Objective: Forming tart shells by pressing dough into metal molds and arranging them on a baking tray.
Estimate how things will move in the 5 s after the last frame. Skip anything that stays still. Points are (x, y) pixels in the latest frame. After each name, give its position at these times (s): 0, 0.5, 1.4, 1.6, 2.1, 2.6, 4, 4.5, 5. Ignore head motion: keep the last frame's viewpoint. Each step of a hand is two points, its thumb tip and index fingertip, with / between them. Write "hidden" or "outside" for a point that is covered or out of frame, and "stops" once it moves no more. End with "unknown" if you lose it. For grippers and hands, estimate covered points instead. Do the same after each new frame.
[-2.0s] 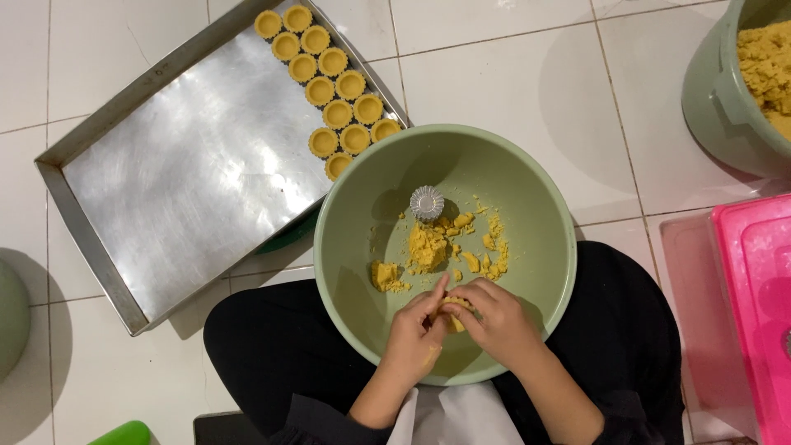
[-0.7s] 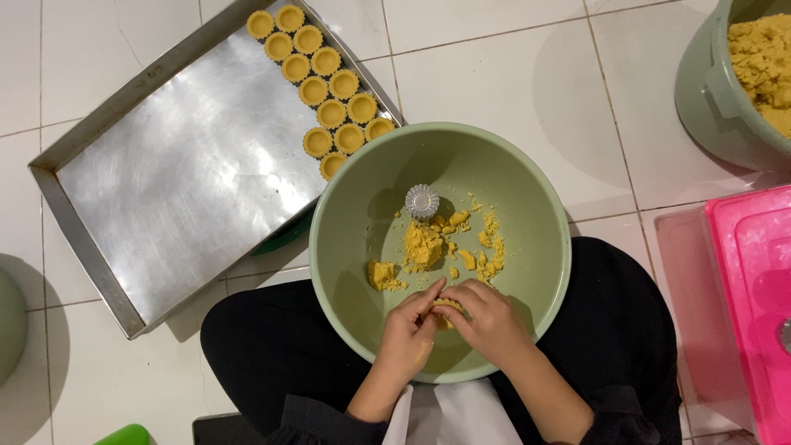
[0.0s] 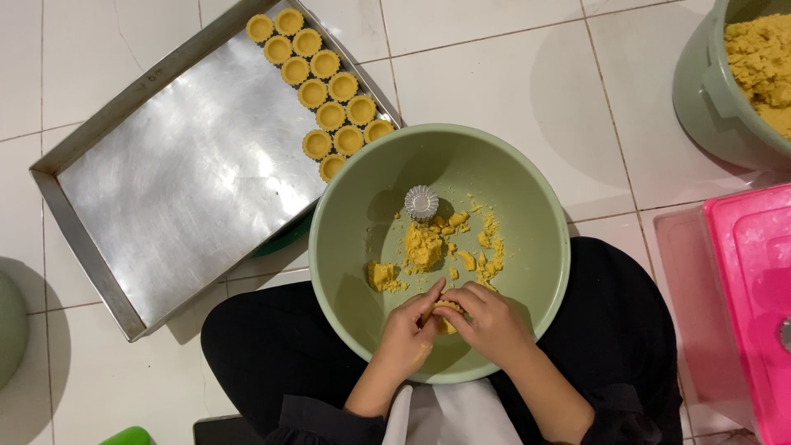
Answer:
fluted tart mold lined with yellow dough: (446, 318) (441, 326) (437, 342) (436, 347) (444, 322) (439, 344) (433, 337) (429, 327) (427, 325)
left hand: (434, 324)/(446, 284) (434, 331)/(445, 294) (421, 305)/(443, 265) (417, 303)/(448, 281) (424, 309)/(451, 272) (424, 320)/(454, 316) (399, 287)/(447, 309) (388, 286)/(447, 310) (386, 283)/(440, 309)
right hand: (443, 311)/(446, 298) (442, 318)/(446, 301) (446, 375)/(435, 262) (451, 371)/(436, 262) (461, 354)/(426, 256) (434, 362)/(420, 290) (426, 329)/(424, 311) (432, 319)/(474, 261) (428, 331)/(443, 277)

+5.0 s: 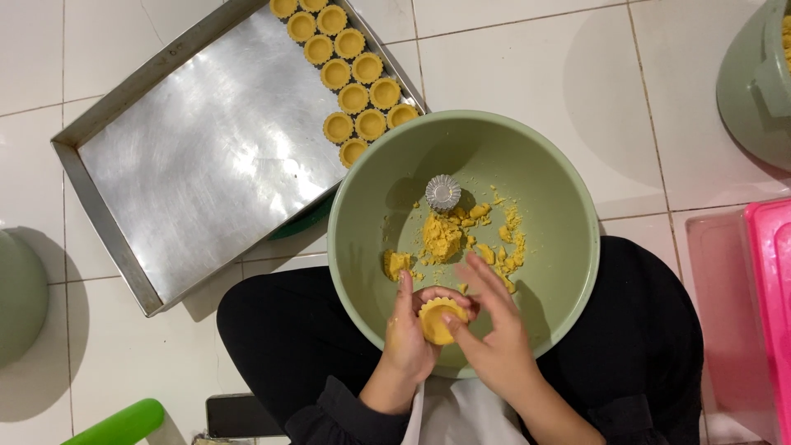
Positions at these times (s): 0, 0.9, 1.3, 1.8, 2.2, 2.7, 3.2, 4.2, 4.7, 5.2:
fluted tart mold lined with yellow dough: (442, 320) (459, 318) (460, 323) (467, 337) (470, 329) (470, 329) (457, 326) (458, 331) (454, 321) (448, 318)
left hand: (401, 275)/(457, 304) (431, 292)/(466, 273) (430, 300)/(467, 278) (462, 335)/(471, 297) (438, 320)/(467, 299) (447, 313)/(474, 295) (433, 309)/(464, 288) (416, 284)/(461, 302) (407, 283)/(460, 301) (401, 278)/(462, 302)
right hand: (443, 325)/(461, 271) (474, 338)/(468, 277) (483, 333)/(453, 273) (462, 356)/(443, 278) (456, 363)/(447, 273) (467, 342)/(442, 278) (472, 339)/(440, 280) (447, 331)/(445, 306) (456, 315)/(462, 278) (440, 329)/(482, 257)

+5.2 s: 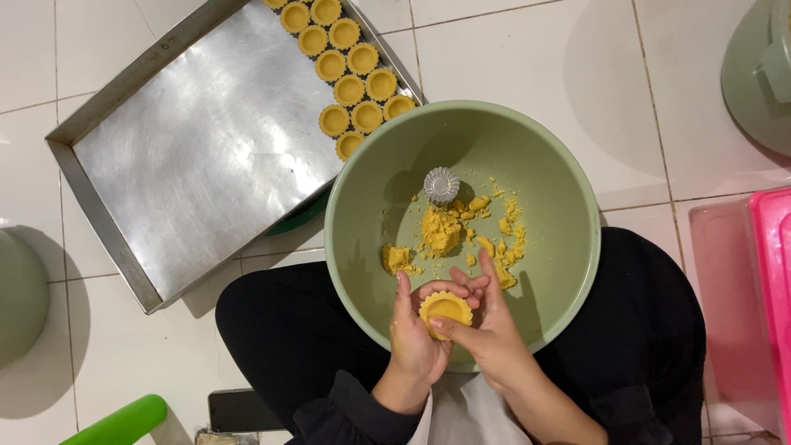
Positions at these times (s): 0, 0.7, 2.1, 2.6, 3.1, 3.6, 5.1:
fluted tart mold lined with yellow dough: (445, 315) (459, 320) (276, 114) (299, 88) (289, 108) stops
left hand: (398, 274)/(460, 297) (439, 295)/(467, 270) (293, 139)/(276, 120) (303, 111)/(308, 112) (303, 159)/(308, 147) (360, 297)/(365, 279) (377, 262)/(381, 246)
right hand: (438, 324)/(479, 251) (456, 352)/(451, 282) unknown

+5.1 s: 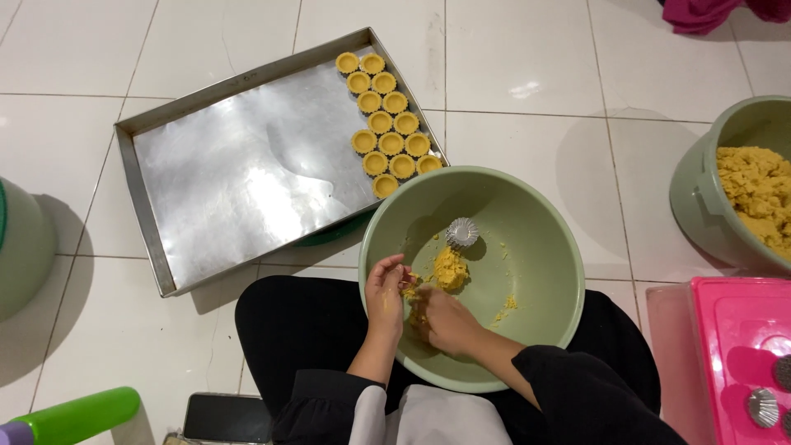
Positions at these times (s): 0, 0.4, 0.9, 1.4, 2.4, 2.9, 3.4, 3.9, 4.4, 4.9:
fluted metal tart mold: (462, 232) (462, 232) (462, 232) (462, 232) (462, 232) (462, 232) (455, 242) (432, 301) (444, 311) (446, 318)
small lump of yellow dough: (419, 315) (486, 347) (472, 332) (452, 311) (429, 332) (422, 333) (452, 325) (452, 325) (446, 311) (447, 312)
left hand: (397, 269)/(402, 258) (394, 264)/(395, 254) (461, 292)/(464, 282) (403, 301)/(428, 296) (408, 292)/(435, 289) (396, 282)/(432, 268) (374, 293)/(392, 289) (429, 302)/(437, 288) (424, 302)/(443, 288) (448, 321)/(438, 303)
right hand: (415, 322)/(416, 313) (494, 354)/(488, 349) (478, 285)/(427, 280) (437, 304)/(433, 300) (427, 337)/(429, 290) (419, 339)/(424, 290) (466, 228)/(480, 233) (440, 286)/(440, 271) (444, 323)/(451, 290) (459, 318)/(458, 297)

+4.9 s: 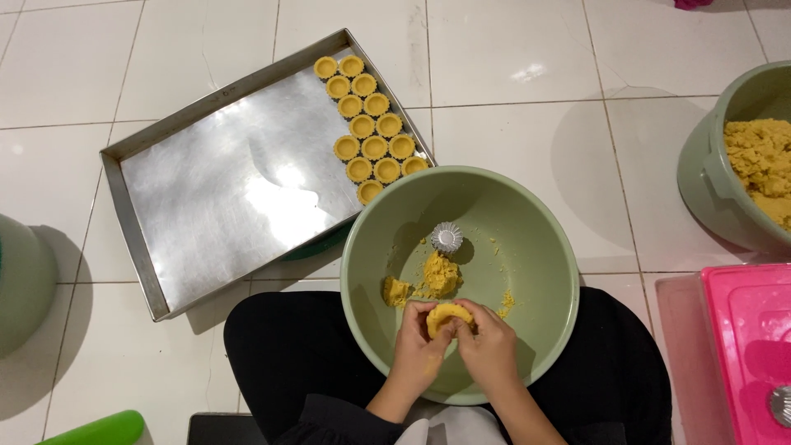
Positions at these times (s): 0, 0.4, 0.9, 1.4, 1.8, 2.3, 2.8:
left hand: (449, 329)/(438, 311) (431, 330)/(438, 309) (440, 328)/(437, 309) stops
right hand: (461, 326)/(459, 303) (442, 334)/(437, 306) (453, 327)/(450, 306) (453, 324)/(450, 303) (452, 326)/(450, 303) (453, 322)/(460, 304) (451, 322)/(457, 305)

